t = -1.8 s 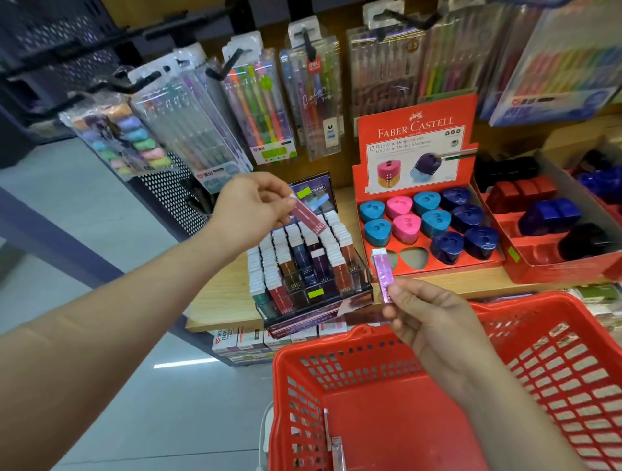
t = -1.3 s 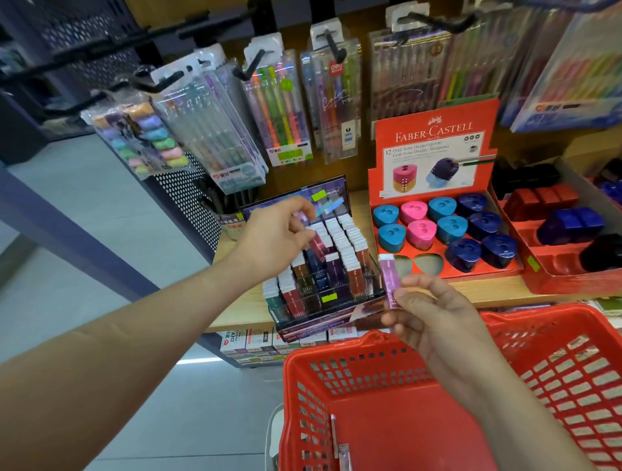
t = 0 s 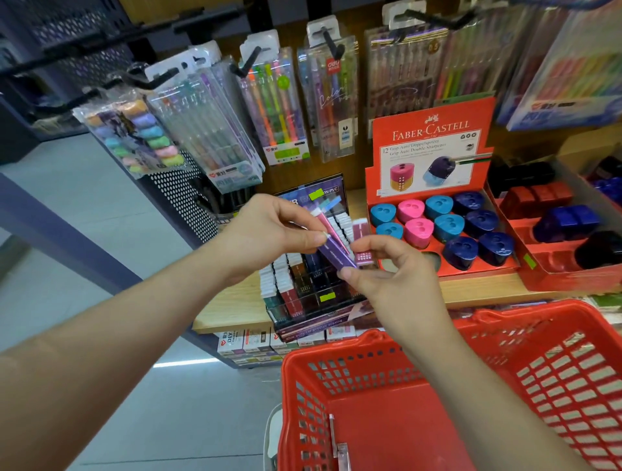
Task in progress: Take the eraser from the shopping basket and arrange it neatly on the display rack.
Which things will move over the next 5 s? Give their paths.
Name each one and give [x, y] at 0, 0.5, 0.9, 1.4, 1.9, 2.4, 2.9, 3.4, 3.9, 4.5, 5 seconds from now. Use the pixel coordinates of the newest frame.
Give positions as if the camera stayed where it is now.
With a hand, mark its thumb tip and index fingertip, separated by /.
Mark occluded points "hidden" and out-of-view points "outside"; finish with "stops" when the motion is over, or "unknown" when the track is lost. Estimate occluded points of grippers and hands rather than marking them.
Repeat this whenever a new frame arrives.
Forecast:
pink eraser with white cap: [332, 231] [324, 251] [323, 249] hidden hidden hidden hidden hidden hidden hidden hidden
pink eraser with white cap: [362, 242] [385, 264] [386, 266] [364, 269] [312, 240] [326, 250] [329, 259] hidden hidden hidden hidden
purple eraser with white cap: [334, 253] [362, 296] [363, 297] [350, 312] [391, 273] [391, 279] [377, 282] [338, 279] [360, 250] [310, 251] [316, 265]
left hand: [326, 240]/[327, 236] [327, 241]/[322, 250] [322, 239]/[315, 249] [330, 231]/[343, 237] [310, 219]/[311, 222] [328, 228]/[328, 231] [334, 247]/[327, 244] [327, 258]/[327, 257] [357, 229]/[357, 229] [308, 228]/[305, 231] [320, 245]/[317, 232]
right hand: [339, 269]/[349, 249] [368, 315]/[371, 273] [369, 314]/[372, 271] [359, 320]/[350, 278] [395, 292]/[402, 261] [391, 295]/[397, 285] [380, 299]/[385, 293] [360, 300]/[355, 287] [409, 303]/[401, 289] [412, 313]/[402, 298] [393, 355]/[386, 346]

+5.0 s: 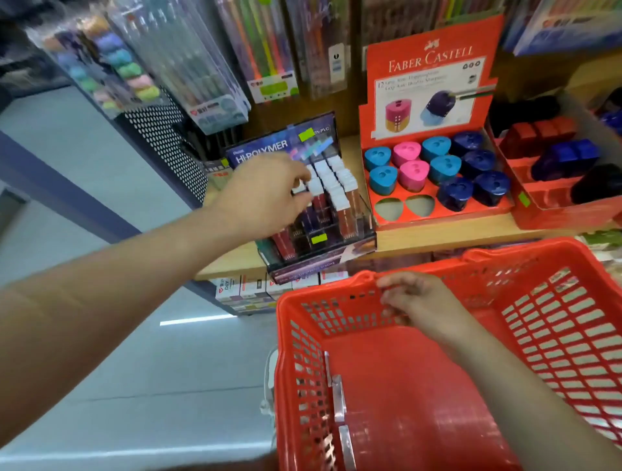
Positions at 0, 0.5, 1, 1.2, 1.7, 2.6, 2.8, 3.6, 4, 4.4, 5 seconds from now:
brown eraser with white cap: hidden hidden hidden hidden [340, 385] [388, 376] [411, 352] [374, 180] [358, 189] [360, 192] [364, 206]
brown eraser with white cap: hidden hidden hidden hidden [409, 382] [420, 363] [434, 350] [472, 227] [472, 226] [466, 228] [425, 215]
brown eraser with white cap: hidden hidden hidden hidden hidden [425, 385] [430, 369] [483, 259] [486, 249] [485, 247] [451, 240]
brown eraser with white cap: hidden hidden hidden hidden hidden [428, 362] [445, 352] [496, 223] [505, 225] [499, 221] [466, 226]
left hand: [311, 190]/[308, 178] [343, 388]/[342, 380] [348, 398]/[349, 371] [357, 401]/[363, 380] [400, 399]/[399, 378] [395, 381]/[384, 373] [415, 361]/[412, 340] [354, 159]/[360, 162] [357, 166]/[352, 167] [354, 173]/[349, 172] [358, 185]/[354, 180]
right hand: [384, 299]/[377, 290] outside/[352, 464] [417, 406]/[410, 386] [421, 408]/[417, 387] [402, 386]/[393, 387] [409, 379]/[411, 376] [412, 355]/[420, 360] [456, 234]/[436, 223] [458, 226]/[457, 227] [453, 229]/[446, 221] [424, 232]/[425, 235]

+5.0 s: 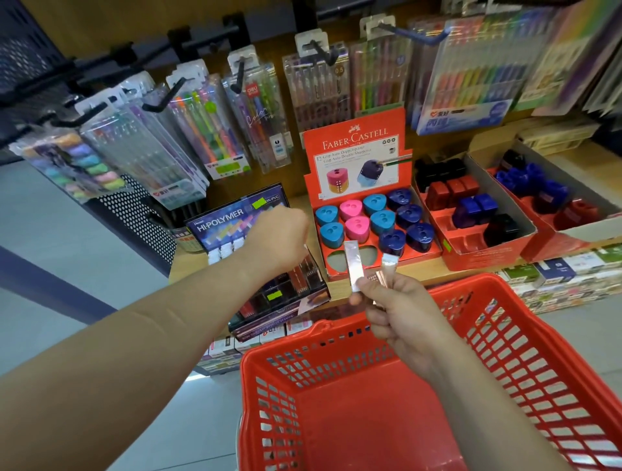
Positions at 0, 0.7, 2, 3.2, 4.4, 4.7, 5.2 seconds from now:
brown eraser with white cap: [355, 266] [299, 209] hidden hidden hidden hidden hidden
brown eraser with white cap: [377, 286] [374, 287] [369, 267] [305, 257] hidden hidden hidden
brown eraser with white cap: [388, 273] [390, 268] [395, 279] [356, 274] [304, 261] stops
left hand: [303, 240]/[300, 236] [293, 201]/[300, 203] [354, 267]/[350, 264] [309, 243]/[307, 237] [308, 244]/[307, 240] [316, 244]/[311, 239] [197, 279]/[218, 293]
right hand: [356, 280]/[356, 283] [360, 278]/[356, 264] [357, 270]/[363, 265] [352, 275]/[350, 277] [353, 285]/[344, 269] [343, 288]/[334, 274] [317, 318]/[314, 280]

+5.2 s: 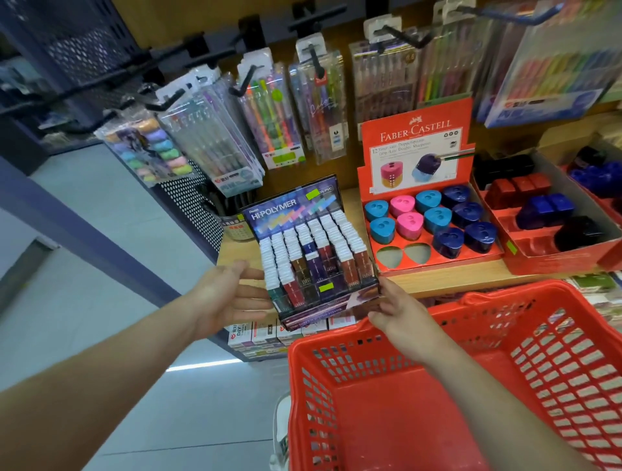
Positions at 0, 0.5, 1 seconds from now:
Hi-Polymer eraser display box: [313, 262] [318, 245] [319, 241]
left hand: [250, 266]/[269, 281] [268, 244]/[284, 245] [271, 236]/[281, 238]
right hand: [368, 313]/[364, 274] [355, 312]/[358, 271] [394, 301]/[395, 269]

